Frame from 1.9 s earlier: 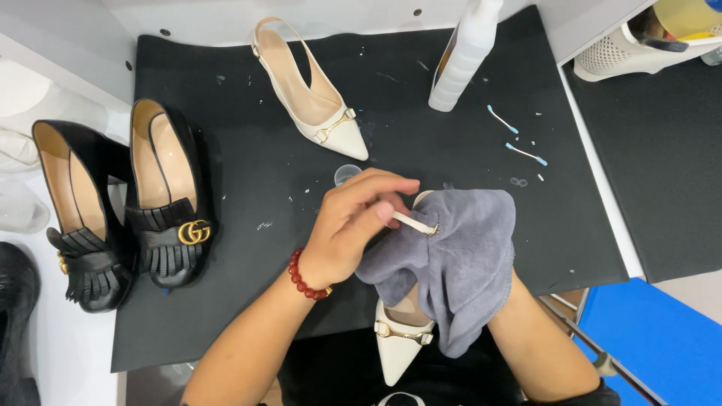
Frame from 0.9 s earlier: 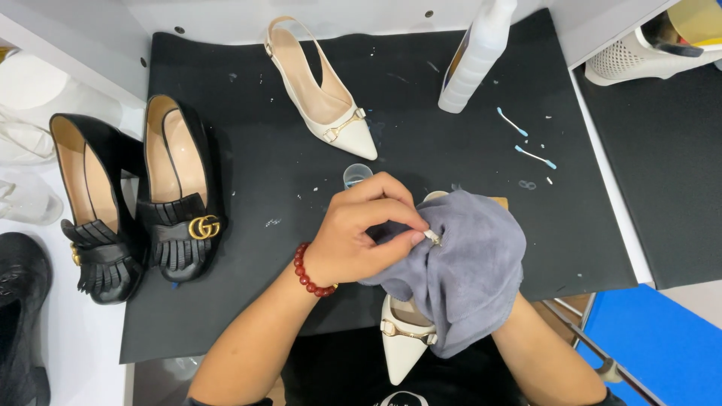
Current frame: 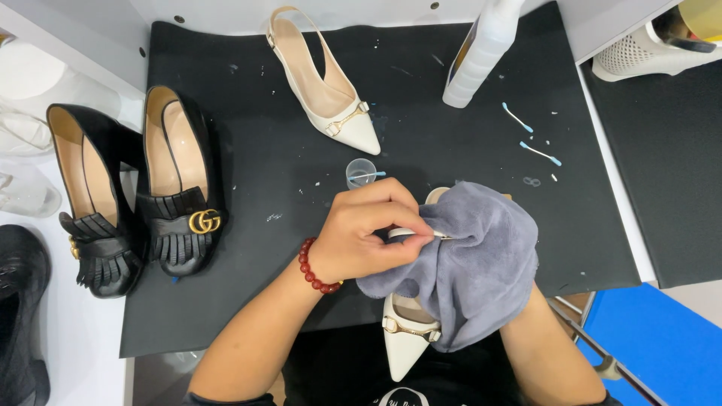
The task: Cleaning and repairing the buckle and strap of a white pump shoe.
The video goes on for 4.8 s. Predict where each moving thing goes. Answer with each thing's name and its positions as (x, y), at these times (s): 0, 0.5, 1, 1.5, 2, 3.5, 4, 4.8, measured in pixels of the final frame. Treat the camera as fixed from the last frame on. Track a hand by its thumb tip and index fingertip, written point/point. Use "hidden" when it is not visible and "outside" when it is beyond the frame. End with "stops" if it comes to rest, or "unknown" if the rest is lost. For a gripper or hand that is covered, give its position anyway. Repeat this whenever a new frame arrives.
gray-purple cleaning cloth: (465, 259) (467, 260) (471, 261) (477, 268) (473, 269) (478, 276) (480, 280) (484, 273)
left hand: (423, 237)/(425, 230) (430, 237)/(424, 230) (429, 244)/(429, 237) (429, 242)/(427, 237) (433, 256)/(427, 245) (427, 240)/(431, 226) (430, 257)/(433, 249) (427, 250)/(431, 240)
right hand: (432, 238)/(436, 222) (421, 248)/(430, 223) (422, 243)/(431, 224) (425, 248)/(430, 218) (421, 248)/(432, 228) (425, 250)/(438, 222) (419, 257)/(437, 234) (451, 230)/(477, 211)

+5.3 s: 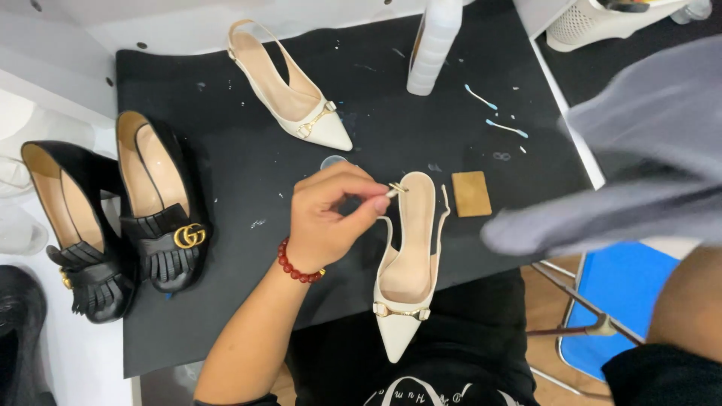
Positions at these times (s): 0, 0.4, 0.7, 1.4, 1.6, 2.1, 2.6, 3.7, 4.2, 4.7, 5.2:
white slingback pump shoe: (408, 268) (411, 277) (411, 277) (392, 252) (401, 232) (415, 234) (420, 228) (411, 204) stops
gray-purple cleaning cloth: (507, 185) (549, 142) (582, 108) stops
left hand: (385, 202)/(383, 190) (380, 190)/(383, 176) (369, 175)/(372, 162) (323, 169)/(317, 155) (325, 173)/(319, 156) (362, 175)/(354, 142) (381, 163)/(385, 144) (385, 185)/(388, 175) (391, 189)/(395, 176) (398, 192)/(397, 178) (396, 193)/(394, 178)

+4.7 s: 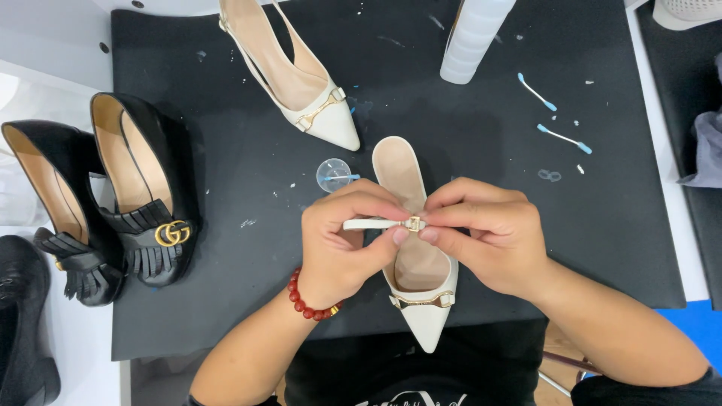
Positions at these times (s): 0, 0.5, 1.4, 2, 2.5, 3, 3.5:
white slingback pump shoe: (417, 251) (417, 251) (414, 250) (411, 248) (402, 247) stops
left hand: (404, 232)/(404, 216) (401, 233)/(399, 218) (407, 225)/(406, 211) (418, 226)/(410, 214) (420, 229)/(415, 216) (418, 226)/(410, 208) (416, 224)/(411, 210)
right hand: (427, 234)/(423, 220) (423, 227)/(417, 213) (425, 230)/(416, 195) (438, 219)/(437, 205) (438, 221)/(439, 208) (457, 201)/(460, 201) (455, 202)/(455, 200)

